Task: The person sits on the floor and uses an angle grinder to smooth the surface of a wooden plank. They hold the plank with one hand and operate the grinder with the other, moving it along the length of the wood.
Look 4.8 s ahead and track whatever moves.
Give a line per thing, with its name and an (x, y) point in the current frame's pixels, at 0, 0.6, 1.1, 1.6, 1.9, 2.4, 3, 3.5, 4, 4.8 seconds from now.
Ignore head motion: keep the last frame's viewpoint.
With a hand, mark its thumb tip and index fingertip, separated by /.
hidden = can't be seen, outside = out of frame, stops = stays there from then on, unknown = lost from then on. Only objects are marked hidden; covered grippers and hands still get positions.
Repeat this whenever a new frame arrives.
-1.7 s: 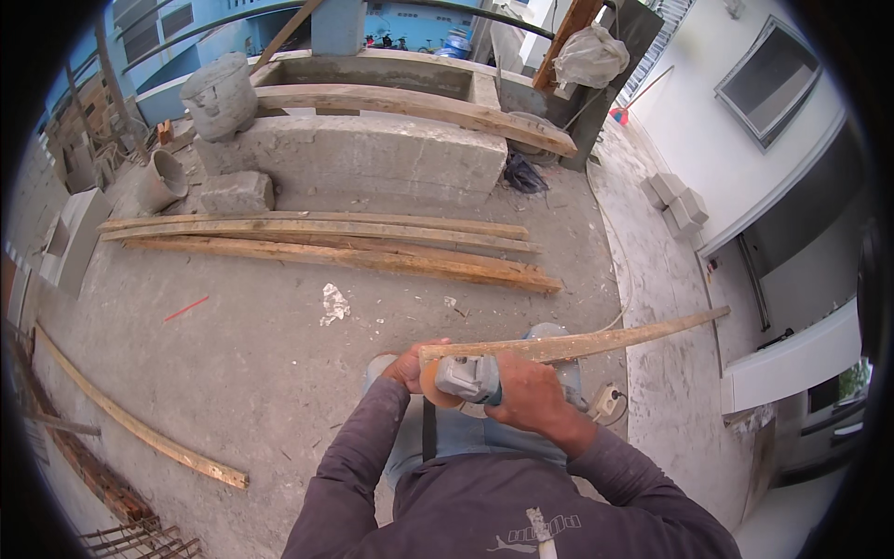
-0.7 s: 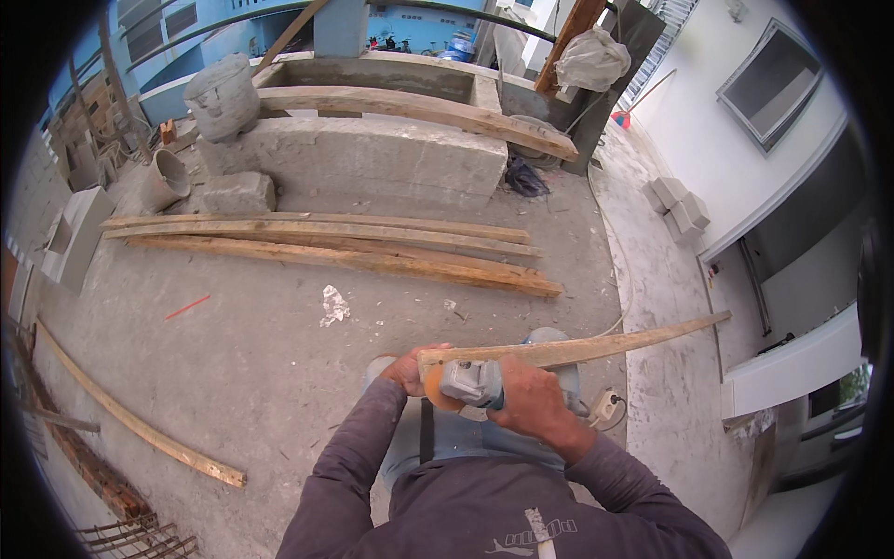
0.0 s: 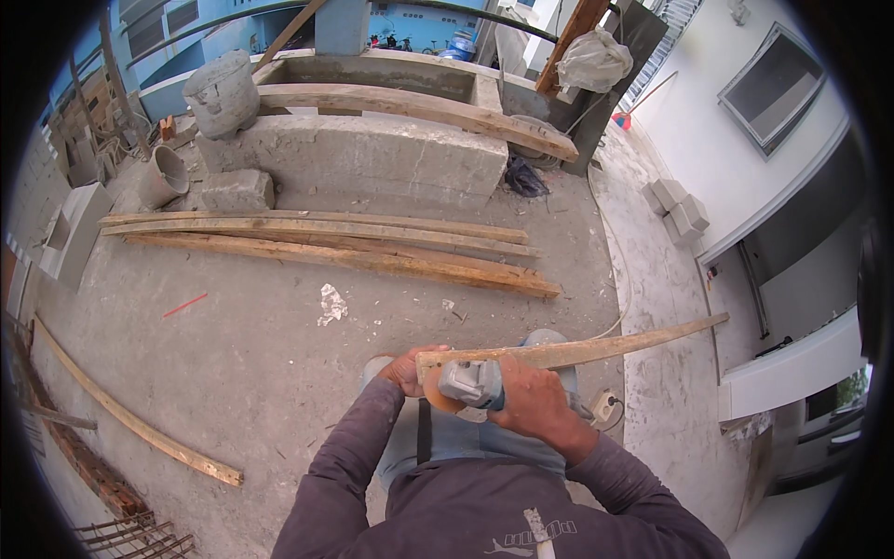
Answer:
teal angle grinder: (489, 384) (488, 385) (566, 375) (554, 389) (538, 392) (532, 393) (536, 379) (618, 404) (605, 466) (597, 461)
long pale wooden plank: (587, 349) (586, 351) (586, 354) (572, 360) (569, 361) (570, 360) (578, 357) (583, 338) stops
left hand: (443, 345)/(464, 360) (444, 345)/(466, 361) (405, 349)/(427, 367) (424, 401)/(423, 377) (425, 404)/(423, 378) (426, 401)/(425, 379) (428, 403)/(425, 378) (306, 450)/(304, 453) (503, 439)/(503, 439) (576, 468)/(568, 455)
right hand: (491, 411)/(506, 375) (491, 409)/(505, 372) (561, 402)/(579, 366) (554, 411)/(572, 379) (539, 412)/(555, 383) (536, 413)/(549, 381) (540, 399)/(552, 370) (604, 417)/(626, 400) (607, 451)/(608, 451) (614, 458)/(601, 450)

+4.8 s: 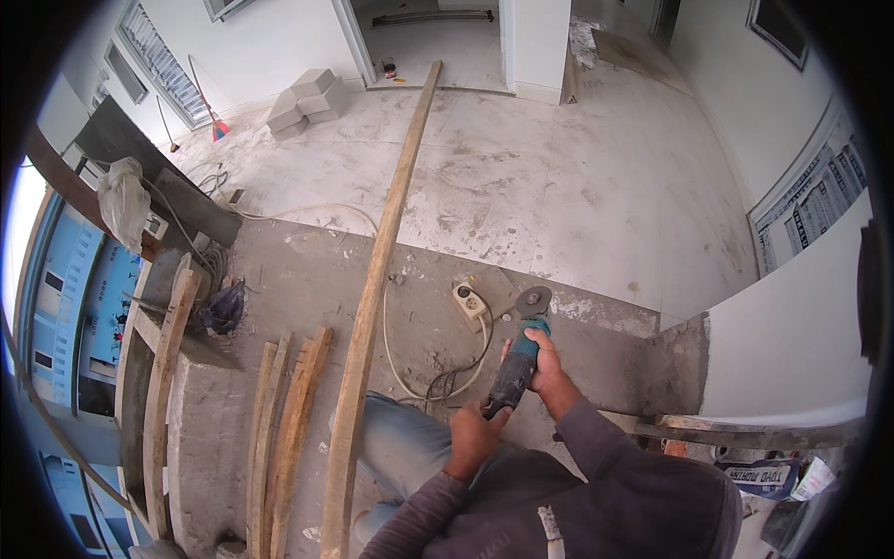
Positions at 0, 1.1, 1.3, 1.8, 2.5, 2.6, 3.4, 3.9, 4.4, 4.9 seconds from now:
teal angle grinder: (518, 361) (546, 369) (550, 360) (561, 358) hidden hidden hidden hidden hidden hidden
long pale wooden plank: (377, 277) (385, 245) (386, 232) (393, 270) (377, 479) (357, 493) (383, 543) (399, 501) (389, 553) outside
left hand: (507, 409)/(491, 405) (385, 400)/(349, 387) (373, 388)/(345, 379) (380, 450)/(373, 451) outside outside outside outside/(376, 554) outside outside/(382, 554)
right hand: (526, 329)/(513, 335) (543, 355)/(537, 359) (535, 364)/(545, 368) (528, 375)/(544, 372) (402, 245)/(395, 260) (385, 275)/(382, 283) (407, 416)/(348, 383) (446, 300)/(414, 296) (428, 447)/(399, 435) (451, 446)/(422, 435)

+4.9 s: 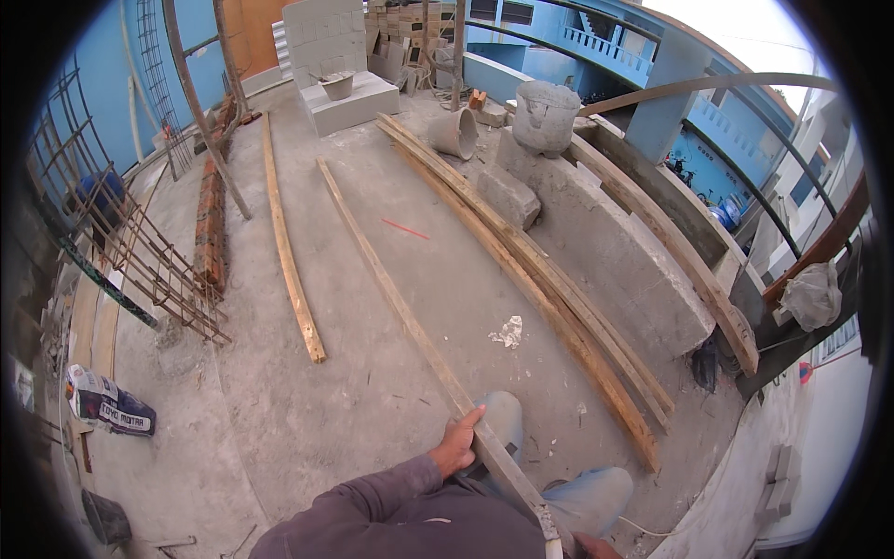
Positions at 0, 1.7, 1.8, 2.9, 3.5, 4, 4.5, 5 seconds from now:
long pale wooden plank: (419, 335) (303, 217) stops
mortar-stained wooden plank: (538, 254) (538, 254) (538, 254) (538, 254) (538, 254) (538, 254) (523, 270) (519, 302)
greyish wooden plank: (528, 264) (528, 264) (528, 264) (528, 264) (526, 278) (532, 285) (544, 338) (544, 338)
white cigarette: hidden hidden hidden hidden (600, 355) (483, 393) (443, 416) (442, 402)
left hand: (480, 404)/(484, 413) (563, 527)/(608, 496) outside/(663, 524) (747, 381)/(743, 364) (613, 371)/(595, 353) (500, 423)/(486, 392) (474, 438)/(442, 416) (470, 426)/(444, 401)
right hand: outside/(571, 542) (562, 486)/(584, 476) (560, 486)/(578, 477) (630, 411)/(643, 398) (633, 423)/(636, 416) (619, 411)/(628, 401) (632, 415)/(639, 400) (661, 424)/(630, 410)

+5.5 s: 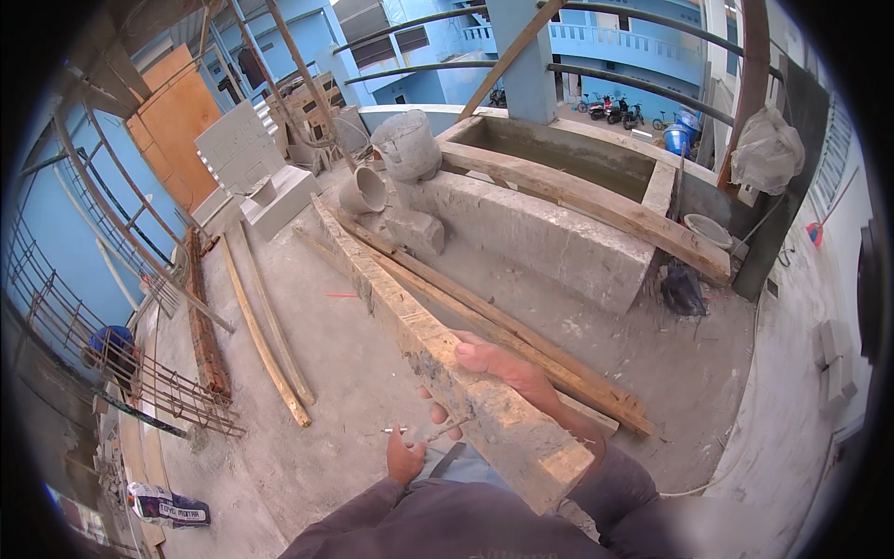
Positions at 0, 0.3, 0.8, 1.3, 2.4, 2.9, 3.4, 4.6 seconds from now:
mortar-stained wooden plank: (412, 321) (387, 339) (393, 354) (405, 353) (562, 484) (562, 435) (526, 427) (516, 455)
white cigarette: (395, 430) (379, 433) (316, 387) (335, 513) hidden hidden hidden hidden
left hand: (419, 440)/(392, 423) (410, 440)/(388, 424) (329, 395)/(310, 383) (244, 550)/(334, 509) (454, 405)/(467, 387) (413, 408)/(430, 394) (395, 405)/(406, 390) outside
right hand: (459, 346)/(425, 346) (404, 377)/(385, 358) (437, 461)/(448, 417) (543, 497)/(552, 463) outside outside outside outside

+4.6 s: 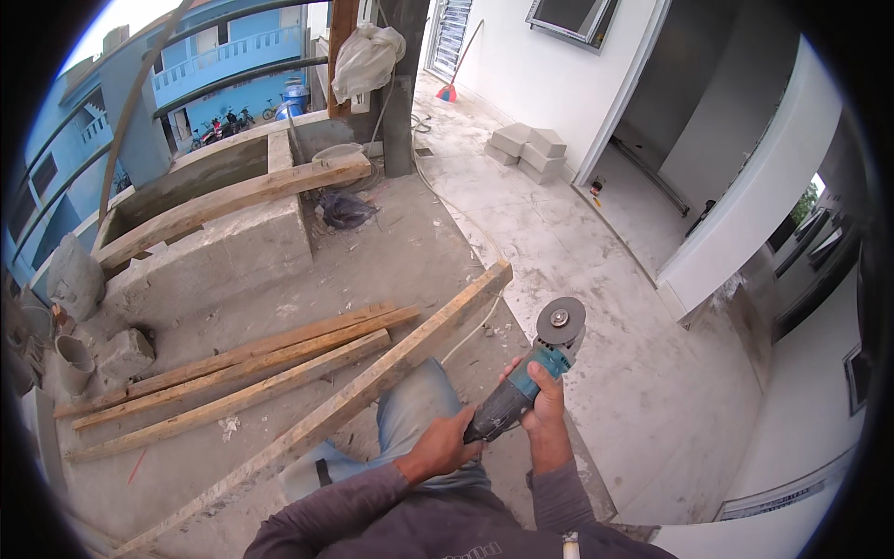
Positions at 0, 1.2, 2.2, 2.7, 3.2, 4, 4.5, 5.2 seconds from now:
teal angle grinder: (525, 377) (458, 358) (536, 291) (510, 321) (498, 318) (537, 312) (515, 298) (467, 344)
mortar-stained wooden plank: (335, 412) (344, 414) (355, 406) (353, 401) (349, 402) (354, 399) (353, 399) (339, 406)
left hand: (486, 449)/(482, 409) (356, 427)/(340, 417) (357, 431)/(338, 416) (348, 430)/(340, 413) (348, 433)/(336, 416) (350, 434)/(339, 419) (347, 433)/(334, 418) (345, 428)/(334, 413)
right hand: (530, 365)/(523, 357) (484, 368)/(485, 351) (551, 318)/(569, 297) (508, 349)/(528, 330) (498, 345)/(519, 323) (538, 342)/(561, 326) (517, 326)/(536, 305) (482, 369)/(493, 342)

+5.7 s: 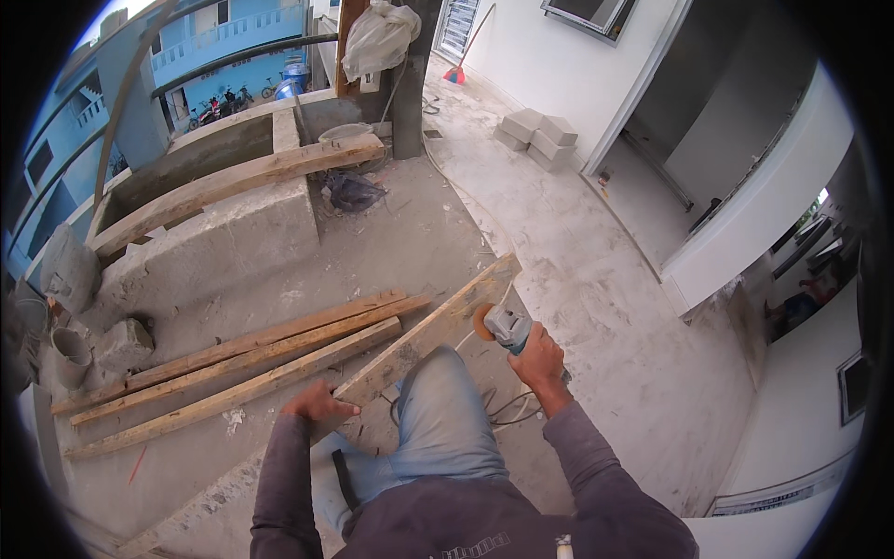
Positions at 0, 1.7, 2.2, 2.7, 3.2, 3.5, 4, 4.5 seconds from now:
teal angle grinder: (514, 334) (475, 362) (551, 308) (562, 302) (572, 295) (564, 308) (508, 359) (496, 364)
mortar-stained wooden plank: (352, 394) (349, 412) (374, 405) (379, 404) (379, 409) (373, 412) (368, 425) (366, 431)
left hand: (356, 415)/(345, 398) (348, 434)/(341, 411) (357, 441)/(340, 416) (357, 441)/(341, 417) (355, 441)/(343, 421) (358, 451)/(344, 421) (364, 452)/(345, 437) (367, 451)/(348, 438)
right hand: (512, 354)/(533, 331) (478, 369)/(479, 351) (555, 328)/(565, 306) (564, 320)/(577, 298) (569, 318)/(587, 298) (564, 334)/(582, 312) (520, 374)/(516, 348) (510, 377)/(505, 352)

